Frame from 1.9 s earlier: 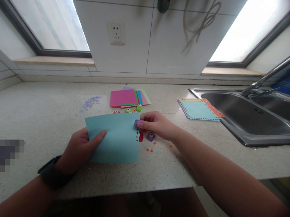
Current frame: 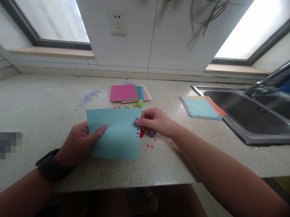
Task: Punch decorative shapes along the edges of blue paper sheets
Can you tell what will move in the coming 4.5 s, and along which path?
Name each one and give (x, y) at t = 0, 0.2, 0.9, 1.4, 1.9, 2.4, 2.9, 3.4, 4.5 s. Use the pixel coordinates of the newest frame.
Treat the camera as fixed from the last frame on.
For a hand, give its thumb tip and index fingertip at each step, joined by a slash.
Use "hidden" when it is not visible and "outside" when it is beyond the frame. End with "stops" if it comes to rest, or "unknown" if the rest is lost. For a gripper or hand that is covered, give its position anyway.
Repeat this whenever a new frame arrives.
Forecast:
light blue paper sheet: (115, 133) (115, 133) (115, 134) (114, 134) (115, 134) (115, 133) (115, 132) (115, 132) (118, 145)
purple craft punch: (138, 122) (138, 122) (138, 122) (137, 122) (137, 122) (138, 122) (145, 114) (153, 106) (154, 108)
left hand: (108, 126)/(107, 126) (108, 127)/(107, 127) (108, 127)/(106, 127) (108, 127)/(107, 127) (108, 127)/(107, 127) (108, 127)/(107, 127) (107, 127)/(107, 125) (107, 127)/(108, 124) (111, 135)/(115, 128)
right hand: (135, 122)/(143, 126) (135, 122)/(143, 126) (135, 122)/(144, 126) (134, 122)/(144, 126) (134, 122)/(144, 126) (134, 122)/(144, 125) (143, 111)/(147, 116) (149, 104)/(150, 107) (148, 108)/(150, 111)

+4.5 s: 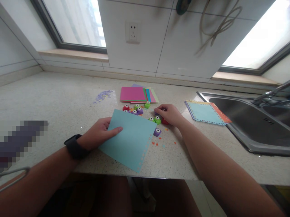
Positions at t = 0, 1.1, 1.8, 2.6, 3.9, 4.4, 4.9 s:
light blue paper sheet: (128, 139) (112, 110) (126, 128) stops
purple craft punch: hidden (146, 122) (156, 104) (168, 107) (153, 115) (150, 117) (149, 117)
left hand: (124, 129)/(125, 125) (108, 111)/(109, 108) (118, 120)/(118, 121) (111, 128)/(115, 125) (118, 125)/(114, 131) (119, 123)/(114, 128) (119, 123)/(115, 126)
right hand: (155, 110)/(156, 113) (152, 116)/(149, 114) (156, 103)/(154, 102) (164, 120)/(170, 101) (151, 118)/(148, 113) (147, 117)/(148, 120) (146, 116)/(151, 122)

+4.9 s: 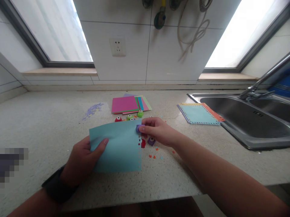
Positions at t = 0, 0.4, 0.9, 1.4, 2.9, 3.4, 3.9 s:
purple craft punch: (140, 129) (140, 129) (140, 129) (140, 129) (139, 130) (140, 129) (147, 120)
right hand: (137, 129)/(143, 134) (138, 129)/(143, 134) (138, 129)/(141, 133) (137, 129)/(141, 134) (137, 130)/(144, 133) (137, 130)/(144, 133) (145, 119)/(145, 122)

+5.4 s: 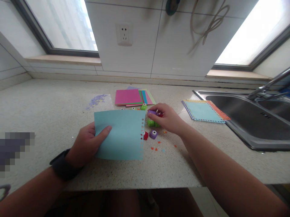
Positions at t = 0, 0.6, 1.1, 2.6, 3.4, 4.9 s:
light blue paper sheet: (121, 134) (115, 127) (116, 130) (120, 138) (123, 137) (121, 138)
purple craft punch: (152, 114) (152, 127) (151, 130) stops
green craft punch: (150, 123) (150, 123) (149, 119) (175, 101) (161, 109) (151, 117)
left hand: (112, 127)/(111, 128) (107, 120)/(107, 118) (109, 122)/(109, 122) (103, 140)/(107, 134) (109, 136)/(113, 134) (114, 130)/(112, 133)
right hand: (148, 115)/(149, 115) (150, 129)/(152, 128) (146, 120)/(151, 118) (161, 127)/(166, 105) (154, 128)/(151, 110) (146, 119)/(146, 122)

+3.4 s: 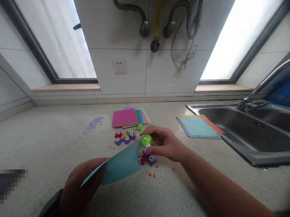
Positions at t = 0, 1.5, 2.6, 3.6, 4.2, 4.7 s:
green craft punch: (146, 142) (141, 144) stops
left hand: (103, 167)/(107, 162) (109, 157)/(107, 160) stops
right hand: (146, 155)/(142, 135) (139, 144)/(140, 147) (138, 144)/(141, 148) (138, 143)/(143, 148) (138, 144)/(143, 147) (138, 141)/(143, 145)

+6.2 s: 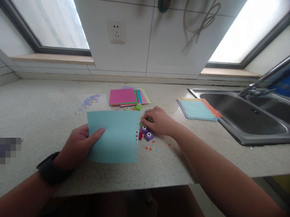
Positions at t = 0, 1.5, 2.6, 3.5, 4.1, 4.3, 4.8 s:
light blue paper sheet: (114, 136) (118, 146) (109, 107) (93, 115) (90, 118) (91, 119) (92, 118)
red craft punch: hidden hidden hidden (160, 119) (138, 115) (132, 120) (129, 126)
left hand: (106, 130)/(107, 128) (111, 135)/(113, 132) (109, 133)/(109, 146) (109, 130)/(108, 144) (112, 131)/(106, 151) (114, 134)/(107, 151) (114, 136)/(108, 151)
right hand: (142, 121)/(145, 124) (137, 125)/(137, 126) (129, 123)/(135, 120) (161, 123)/(162, 121) (136, 120)/(142, 112) (129, 128)/(136, 117) (126, 135)/(129, 121)

